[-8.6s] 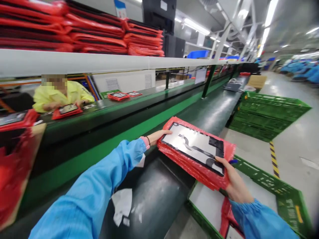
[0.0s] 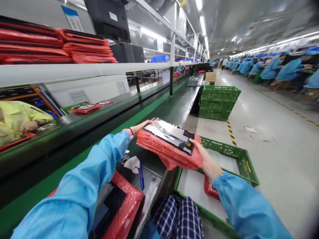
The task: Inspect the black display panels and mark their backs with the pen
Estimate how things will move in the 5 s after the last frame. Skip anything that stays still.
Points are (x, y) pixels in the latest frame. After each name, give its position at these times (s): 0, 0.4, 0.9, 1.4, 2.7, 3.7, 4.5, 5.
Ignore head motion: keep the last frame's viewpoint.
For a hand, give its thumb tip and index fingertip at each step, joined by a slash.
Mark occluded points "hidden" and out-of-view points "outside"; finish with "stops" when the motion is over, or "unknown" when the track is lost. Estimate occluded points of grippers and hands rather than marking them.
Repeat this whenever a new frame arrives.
stack of panels in red bubble wrap: (169, 141) (150, 142) (143, 140) (141, 139) (141, 145) stops
thin stack of panels in red bubble wrap: hidden hidden hidden hidden (143, 132) (102, 186) (97, 191) (71, 195)
left hand: (155, 123)/(155, 128) (139, 131)/(140, 135) (130, 129)/(129, 130) unknown
right hand: (187, 141)/(183, 140) (165, 138)/(161, 139) (160, 137)/(159, 138) (157, 136)/(157, 138) (148, 125)/(147, 127) outside/(89, 214) outside/(97, 220) unknown

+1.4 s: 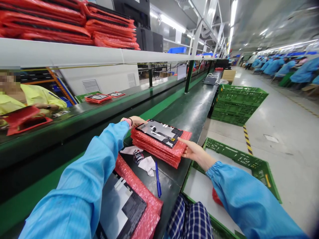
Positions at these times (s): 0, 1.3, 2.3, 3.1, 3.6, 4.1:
stack of panels in red bubble wrap: (160, 139) (159, 146) (159, 146) (159, 146) (159, 146) hidden
thin stack of panels in red bubble wrap: hidden (159, 130) (116, 185) (111, 188) (86, 189) hidden
right hand: (178, 138)/(176, 140) (170, 125)/(167, 126) outside/(111, 230) outside/(116, 232) unknown

